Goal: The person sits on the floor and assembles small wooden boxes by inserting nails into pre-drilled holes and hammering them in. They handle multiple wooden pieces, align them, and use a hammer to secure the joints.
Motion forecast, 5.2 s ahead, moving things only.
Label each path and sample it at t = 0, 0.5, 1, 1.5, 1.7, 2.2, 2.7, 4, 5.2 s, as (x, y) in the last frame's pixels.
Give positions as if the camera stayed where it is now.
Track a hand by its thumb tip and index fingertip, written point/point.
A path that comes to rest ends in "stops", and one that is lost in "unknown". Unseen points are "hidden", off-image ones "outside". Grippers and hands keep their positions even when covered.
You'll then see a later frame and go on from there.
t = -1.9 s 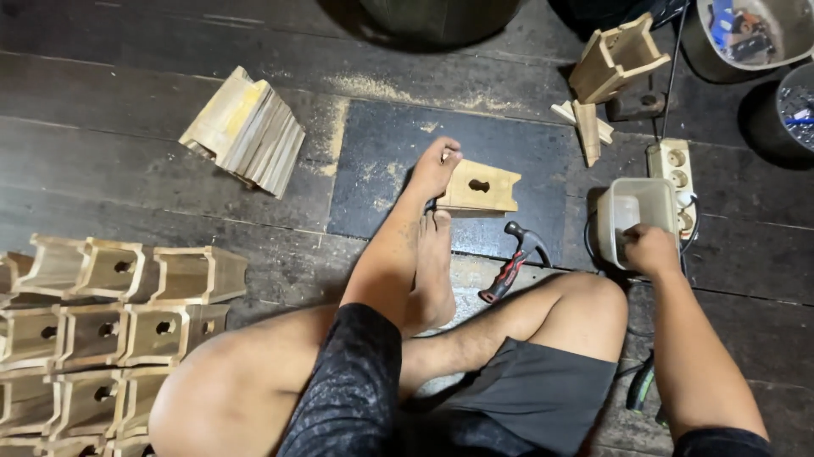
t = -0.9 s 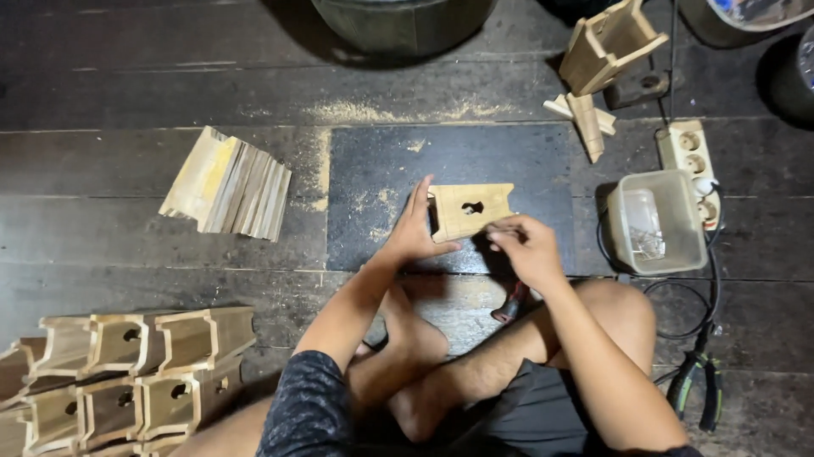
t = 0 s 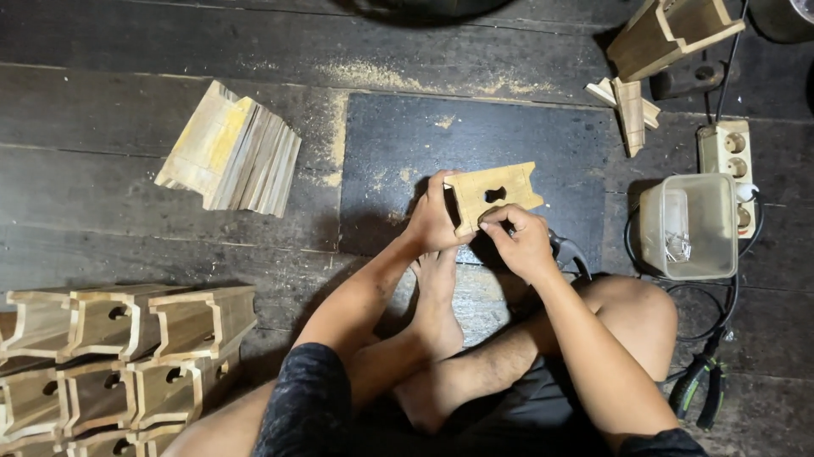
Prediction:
wooden box with keyhole cutout: (493, 197) (492, 194) (496, 192) (500, 226) (499, 232) (490, 242) (498, 237) (492, 223) (499, 218)
claw hammer with red and black handle: (567, 258) (567, 258) (550, 268) (675, 288) (684, 298) (603, 278) (572, 267) (518, 284) (504, 276)
left hand: (479, 234)/(453, 169) (469, 237)/(449, 170) (468, 159)/(466, 155) (497, 183)/(500, 179) (495, 193)/(499, 186) (484, 196)/(487, 181) (495, 187)/(475, 183) (471, 182)/(450, 193) (475, 179)/(460, 187)
right hand: (483, 223)/(484, 221) (478, 221)/(477, 220) (536, 277)/(568, 260) (656, 288)/(666, 297) (654, 300)/(683, 300) (597, 283)/(617, 272) (563, 276)/(582, 252) (506, 307)/(526, 278) (497, 296)/(507, 263)

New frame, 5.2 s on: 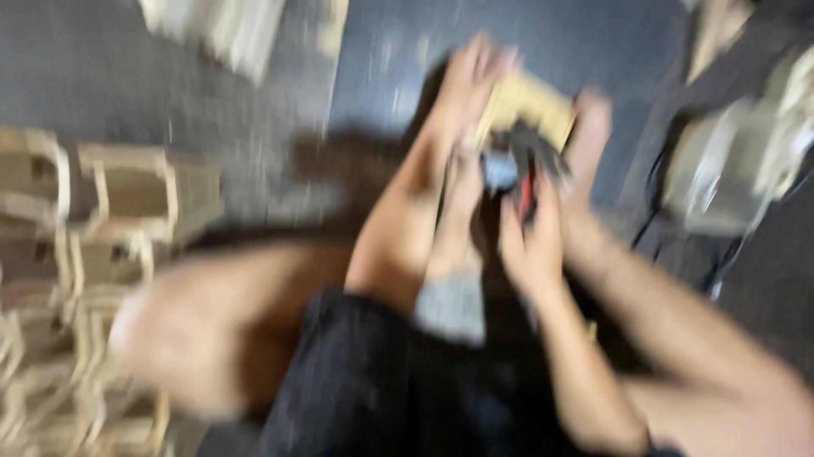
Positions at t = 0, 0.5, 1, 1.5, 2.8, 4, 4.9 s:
wooden box with keyhole cutout: (527, 112) (525, 102) (519, 107) (521, 105) (503, 101) (517, 73) (523, 112)
claw hammer with red and black handle: (527, 178) (545, 173) (557, 188) (539, 179) (604, 201) stops
left hand: (511, 53)/(488, 64) (508, 41)/(483, 54) (503, 50)/(492, 58) (499, 46)/(474, 61) (539, 43)/outside (529, 127)/(535, 80) (500, 157)/(516, 61)
right hand: (512, 200)/(534, 163) (521, 197)/(540, 175) (528, 199)/(547, 190) (514, 194)/(523, 177) (592, 218)/(617, 190) (694, 173)/(692, 156) (740, 188)/(750, 175)

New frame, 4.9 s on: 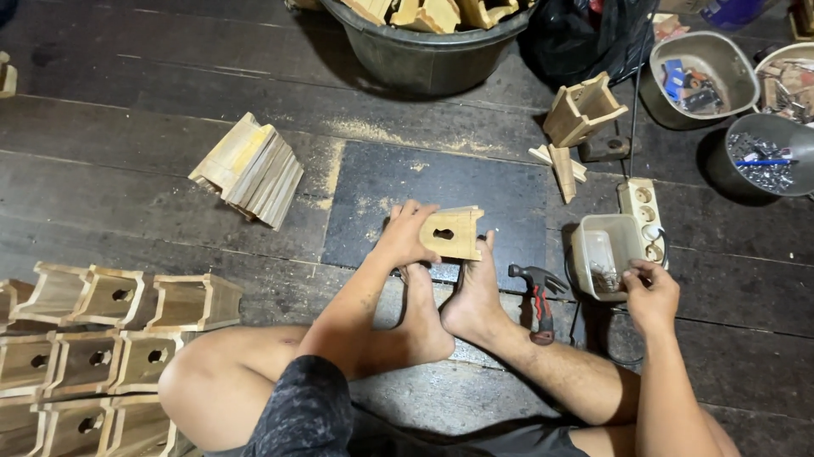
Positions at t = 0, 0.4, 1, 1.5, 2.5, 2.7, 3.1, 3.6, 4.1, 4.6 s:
claw hammer with red and black handle: (539, 300) (539, 300) (539, 300) (539, 300) (539, 300) (539, 300) (539, 300) (547, 279) (479, 272) (500, 277)
left hand: (441, 264)/(438, 207) (462, 230)/(432, 220) (432, 228)/(417, 223) (433, 238)/(421, 220) (434, 238)/(430, 224) (440, 246)/(433, 226) (443, 245)/(433, 229) (436, 251)/(430, 229) (440, 253)/(435, 232) (436, 250)/(429, 228)
right hand: (629, 272)/(631, 262) (603, 261)/(607, 257) (462, 240)/(464, 236) (459, 253)/(460, 251) (450, 255)/(447, 257) (447, 257)/(446, 255) (463, 267)/(474, 239) (522, 300)/(541, 272) (472, 300)/(481, 261) (478, 300)/(506, 269)

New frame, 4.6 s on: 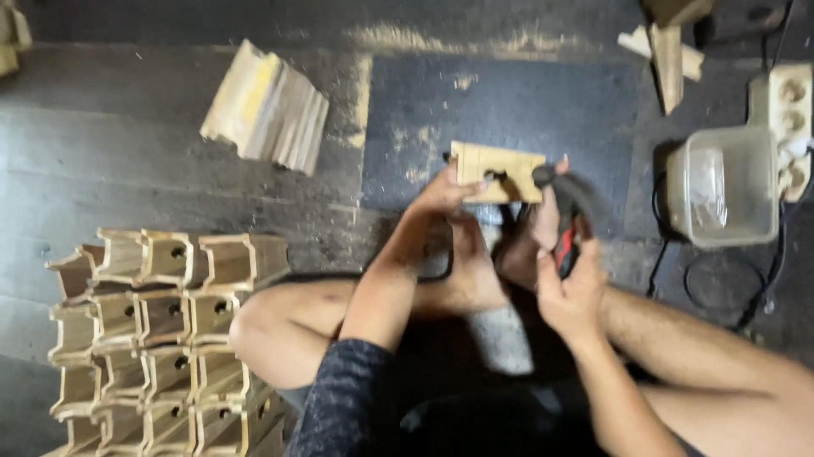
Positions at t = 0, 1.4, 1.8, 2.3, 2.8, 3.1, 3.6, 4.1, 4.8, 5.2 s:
wooden box with keyhole cutout: (496, 174) (495, 173) (495, 170) (493, 188) (480, 162) (508, 128) (462, 163) (472, 161) (495, 168) (495, 170)
claw hammer with red and black handle: (568, 228) (556, 225) (530, 229) (529, 246) (622, 231) (635, 226) (622, 225) stops
tapered wooden slat: (668, 67) (668, 67) (668, 67) (668, 67) (668, 67) (668, 67) (675, 43) (671, 78) (683, 100) (683, 100)
left hand: (488, 188)/(480, 160) (491, 187)/(484, 158) (491, 188)/(489, 159) (487, 201)/(485, 175) (506, 130)/(492, 125) (501, 147)/(507, 141) (446, 197)/(454, 188) (462, 202)/(452, 138) (480, 217)/(461, 134) (394, 124)/(340, 64)
right hand: (539, 255)/(578, 217) (535, 249)/(553, 229) (520, 249)/(528, 218) (520, 273)/(524, 236) (590, 248)/(611, 219) (636, 218)/(657, 195) (644, 97)/(669, 63) (680, 81)/(691, 77) (480, 215)/(471, 180) (481, 219)/(480, 187)

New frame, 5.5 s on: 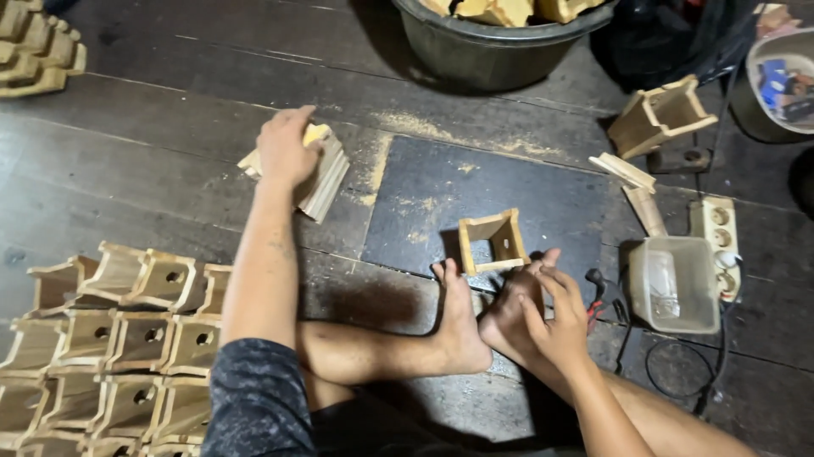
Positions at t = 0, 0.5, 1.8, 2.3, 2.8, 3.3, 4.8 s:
claw hammer with red and black handle: (596, 302) (596, 302) (596, 302) (625, 280) (540, 271) (560, 262) (522, 267)
flat wooden panel with yellow patch: (285, 147) (458, 213) (490, 249) (493, 246) stops
left hand: (321, 143)/(313, 108) (432, 177)/(429, 144) (506, 278)/(497, 211) (501, 281)/(502, 215) (501, 279)/(502, 213) (488, 291)/(482, 205) (489, 284)/(487, 221)
right hand: (522, 295)/(537, 272) (460, 306)/(506, 245) (593, 305)/(622, 288) (597, 306)/(641, 270) (545, 289)/(542, 268) (560, 287)/(561, 255) (538, 290)/(530, 271)

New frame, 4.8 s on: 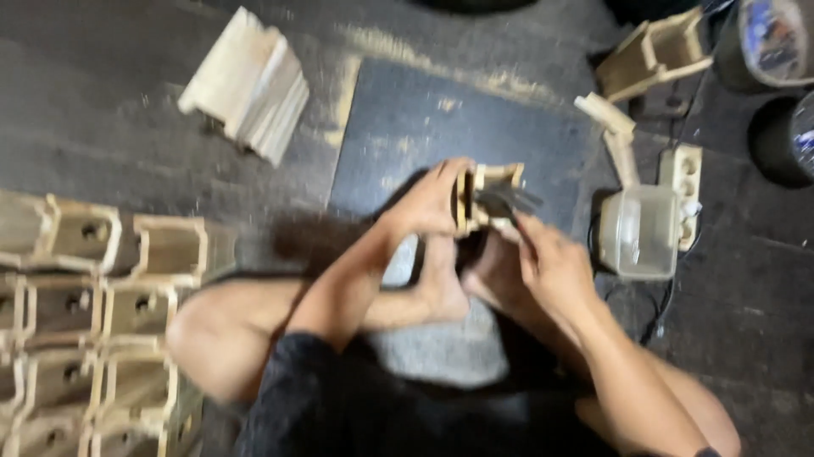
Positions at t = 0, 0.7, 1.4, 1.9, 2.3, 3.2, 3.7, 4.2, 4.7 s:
wooden box with keyhole cutout: (487, 197) (479, 169) (475, 179) (480, 183) stops
claw hammer with red and black handle: (511, 218) (595, 232) (561, 243) stops
flat wooden panel with yellow patch: (478, 188) (507, 171) (509, 182) (512, 185) (514, 186) (513, 173) stops
left hand: (471, 235)/(473, 166) (476, 209)/(513, 137) (481, 213)/(484, 151) (483, 214)/(487, 152) stops
right hand: (522, 243)/(517, 223) (577, 241)/(602, 222) (621, 252)/(611, 248) (631, 245)/(631, 241) (651, 240)/(651, 240) (502, 214)/(508, 196) (501, 215)/(505, 194) (503, 213)/(506, 195) (493, 210)/(499, 197)

